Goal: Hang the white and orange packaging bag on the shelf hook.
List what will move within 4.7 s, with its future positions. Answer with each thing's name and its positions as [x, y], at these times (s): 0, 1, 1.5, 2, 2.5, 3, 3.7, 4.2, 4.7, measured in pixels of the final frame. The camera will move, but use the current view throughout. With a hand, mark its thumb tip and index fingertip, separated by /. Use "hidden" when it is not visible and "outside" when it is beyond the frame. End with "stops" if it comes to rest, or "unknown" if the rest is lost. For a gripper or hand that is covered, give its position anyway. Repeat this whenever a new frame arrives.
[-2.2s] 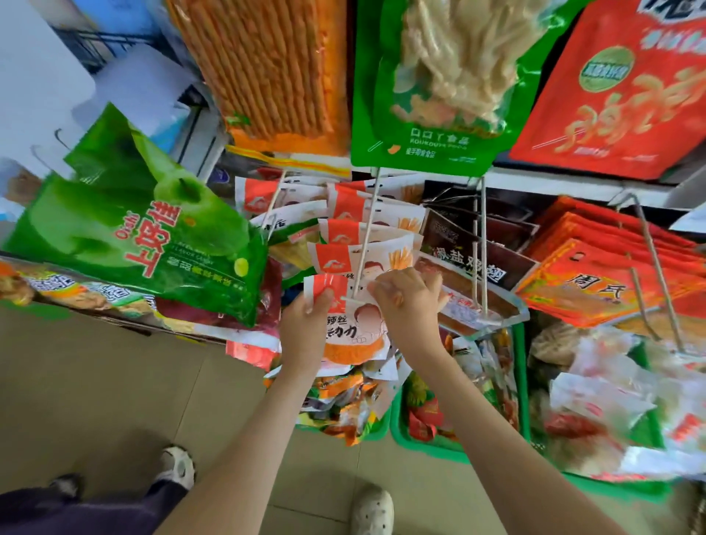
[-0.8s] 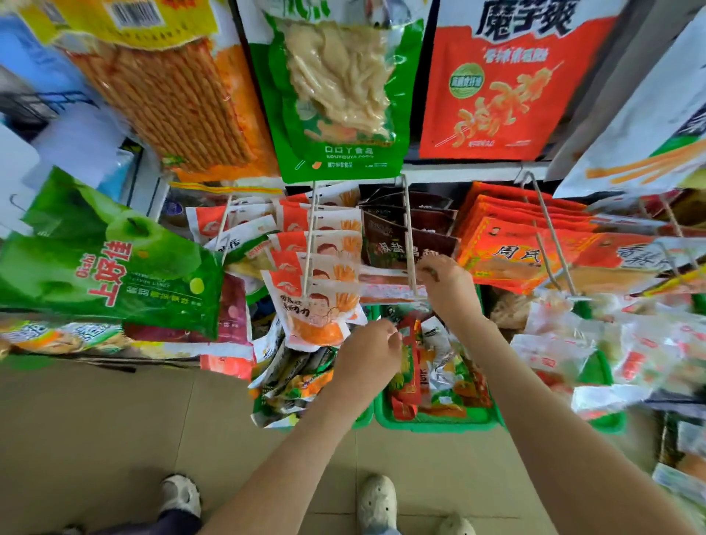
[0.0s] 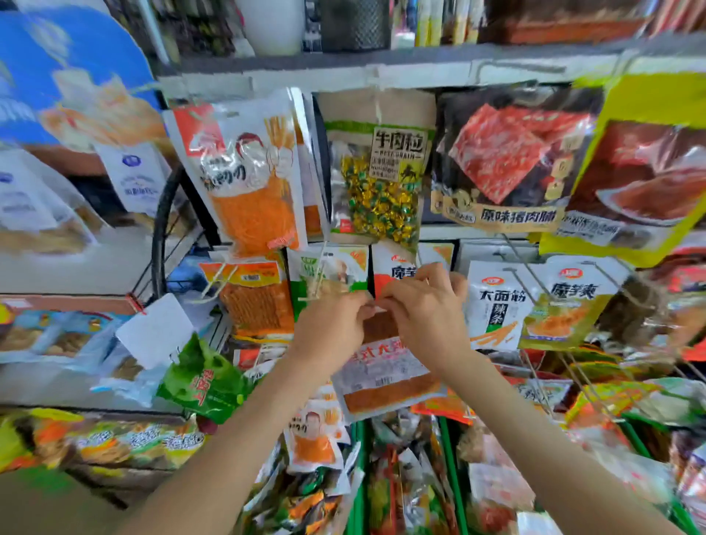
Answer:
clear bag of brown spicy sheets: [381, 370] [340, 274] [359, 271] [361, 262] [244, 160] [263, 149] [214, 240] stops
white and orange snack bag: [245, 176] [244, 169] [233, 196] [175, 251] [191, 241] [207, 228] [388, 410] [343, 471] [302, 448]
left hand: [372, 298]/[375, 300] [205, 149]/[191, 146] [178, 121]/[188, 113] [87, 175]/[128, 158] [109, 179]/[151, 167] [160, 178]/[164, 166] [345, 381]/[343, 391] [278, 401]/[281, 393] [269, 377]/[273, 351]
right hand: [389, 291]/[390, 300] [309, 154]/[305, 164] [330, 157]/[331, 168] [317, 144]/[312, 157] [187, 92]/[192, 92] [229, 94]/[226, 83] [396, 373]/[396, 379] [351, 438]/[348, 444] [319, 427]/[308, 425]

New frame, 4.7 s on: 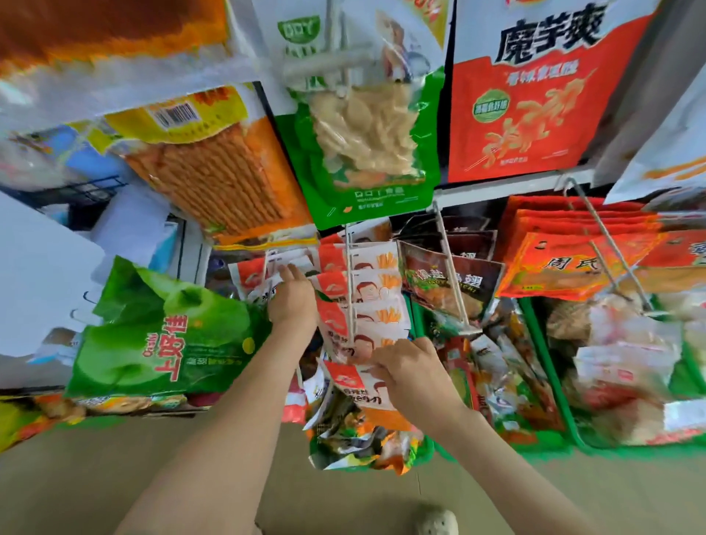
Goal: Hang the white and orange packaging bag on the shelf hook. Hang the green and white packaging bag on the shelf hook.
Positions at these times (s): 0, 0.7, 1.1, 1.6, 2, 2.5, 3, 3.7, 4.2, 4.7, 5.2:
white and orange snack bag: [366, 392] [381, 389] [386, 411] [391, 421] [351, 360] [310, 349] [314, 372] [301, 351] [286, 312] [292, 333] [292, 333]
green and white bamboo shoot bag: [268, 289] hidden hidden hidden [292, 389] [287, 450] [257, 430] [262, 439] [278, 410] [327, 506] hidden
left hand: [292, 296]/[287, 259] [289, 318]/[291, 325] [284, 350]/[283, 347] [280, 429]/[297, 413] [283, 432]/[303, 431] [263, 380]/[262, 343] [231, 413]/[233, 380] [228, 410]/[240, 370] [241, 425]/[252, 423] [272, 492]/[287, 474] unknown
right hand: [387, 364]/[369, 364] [410, 378]/[404, 379] [425, 406]/[414, 403] [428, 417]/[416, 406] [392, 402]/[369, 384] [323, 377]/[308, 351] [315, 379]/[291, 371] [276, 329]/[263, 329] [282, 292]/[289, 264] [305, 458]/[295, 443] unknown

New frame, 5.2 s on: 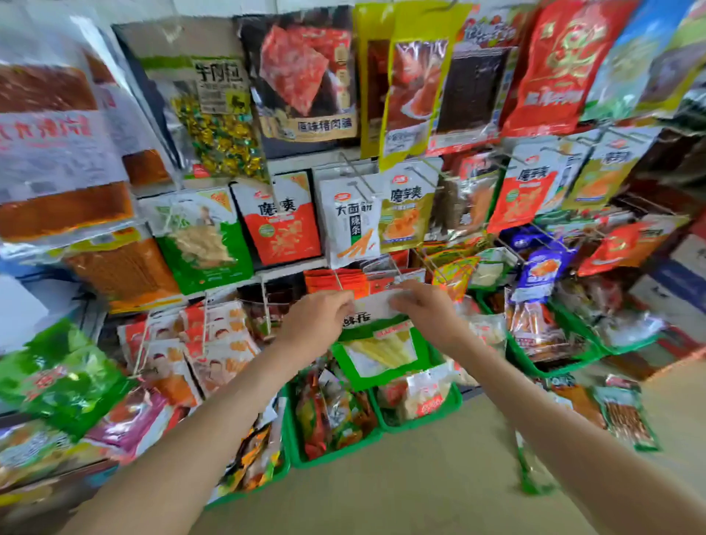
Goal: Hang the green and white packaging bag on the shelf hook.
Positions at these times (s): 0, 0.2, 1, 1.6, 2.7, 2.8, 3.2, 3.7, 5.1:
green and white bamboo shoot bag: [378, 342] [447, 324] [669, 235] [664, 199] [681, 174] [676, 176] [699, 175] [690, 171] [674, 175]
white and olive-yellow konjac snack bag: [604, 168] [604, 168] [604, 168] [604, 168] [606, 160] [609, 165] [646, 179] [696, 185] [639, 182]
left hand: [352, 303]/[350, 311] [447, 271]/[440, 280] [698, 172]/[682, 184] [665, 152]/[659, 165] [669, 146]/[664, 158] [664, 148]/[661, 159] [685, 140]/[685, 151] [678, 140]/[684, 150] [663, 147]/[662, 156]
right hand: [394, 304]/[390, 298] [470, 272]/[463, 262] [698, 176]/[694, 179] outside/[704, 147] [647, 147]/[636, 124] [645, 135]/[633, 124] [681, 144]/[673, 141] outside [682, 141]/[675, 143]

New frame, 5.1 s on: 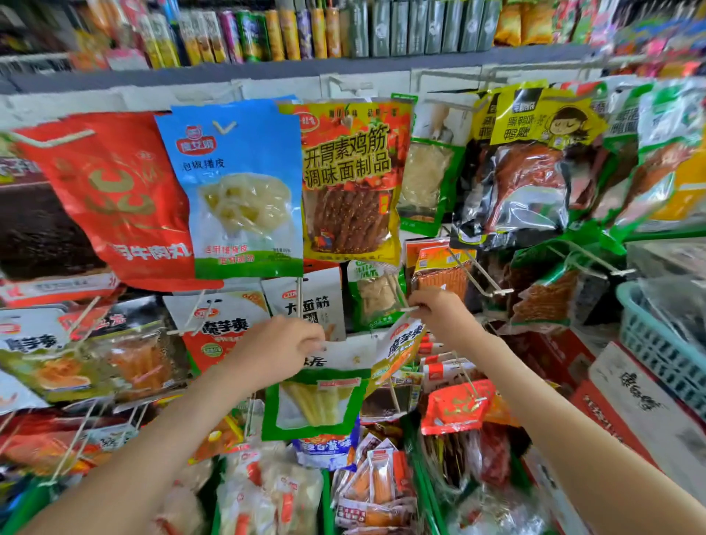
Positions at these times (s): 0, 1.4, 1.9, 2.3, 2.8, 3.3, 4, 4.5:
green and white bamboo shoot bag: [320, 392] [270, 431] [196, 418] [197, 441] [214, 448] [215, 450] [117, 456] [139, 452]
white gluten strip snack bag: [309, 306] [304, 308] [314, 320] [321, 362] [304, 400] [305, 419] [222, 403] hidden
red and white konjac snack bag: [218, 329] [218, 329] [218, 329] [218, 329] [218, 329] [218, 329] [223, 330] [210, 376]
left hand: [319, 338]/[314, 353] [271, 366]/[265, 373] [175, 371]/[195, 380] [196, 383]/[221, 346] [208, 392]/[203, 397] [207, 388]/[215, 389] [100, 399]/[109, 403] [125, 406]/[151, 414]
right hand: [419, 310]/[413, 310] [318, 314]/[312, 303] [308, 282]/[304, 279] [313, 321]/[311, 319] [266, 377]/[313, 307] [249, 384]/[316, 317] [230, 324]/[231, 291] [204, 347]/[203, 358]

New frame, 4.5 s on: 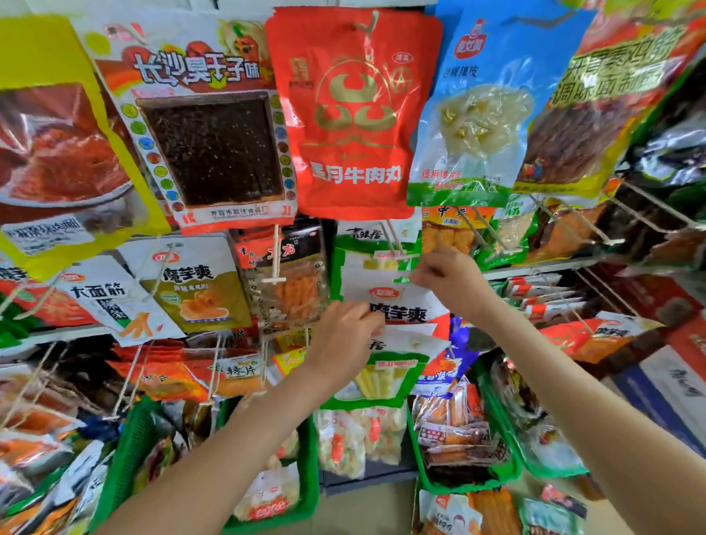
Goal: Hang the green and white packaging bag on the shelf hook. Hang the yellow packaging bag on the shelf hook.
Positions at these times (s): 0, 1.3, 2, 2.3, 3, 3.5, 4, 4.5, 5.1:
green and white bamboo shoot bag: [381, 370] outside [526, 530] [538, 507] [391, 297] [389, 292] [394, 309] [387, 294] [385, 276]
red and white konjac snack bag: [399, 306] hidden [532, 498] hidden hidden hidden hidden hidden hidden
left hand: [362, 328]/[373, 337] outside [508, 526]/[519, 522] [539, 467]/[545, 459] [390, 276]/[388, 275] [392, 258]/[392, 260] [394, 253]/[396, 258] [382, 235]/[376, 243] [407, 156]/[404, 132]
right hand: [412, 275]/[426, 284] outside outside [557, 469]/[551, 468] [393, 268]/[393, 274] [401, 261]/[406, 268] [409, 260]/[405, 260] [402, 236]/[399, 240] [463, 134]/[458, 116]

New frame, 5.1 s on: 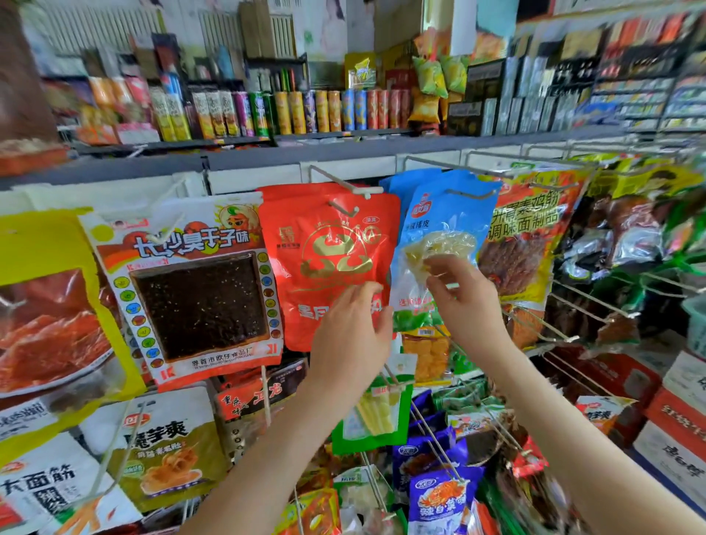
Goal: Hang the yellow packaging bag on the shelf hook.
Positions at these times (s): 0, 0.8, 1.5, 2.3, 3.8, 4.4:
yellow and red spicy stick bag: [527, 237] [522, 238] [551, 236] [580, 408] outside outside
left hand: [390, 300]/[383, 279] [477, 272]/[453, 232] [579, 273]/[544, 248] [546, 410]/[542, 402] outside outside
right hand: [431, 275]/[424, 261] [540, 252]/[565, 240] [555, 230]/[556, 214] [615, 319]/[611, 294] outside outside

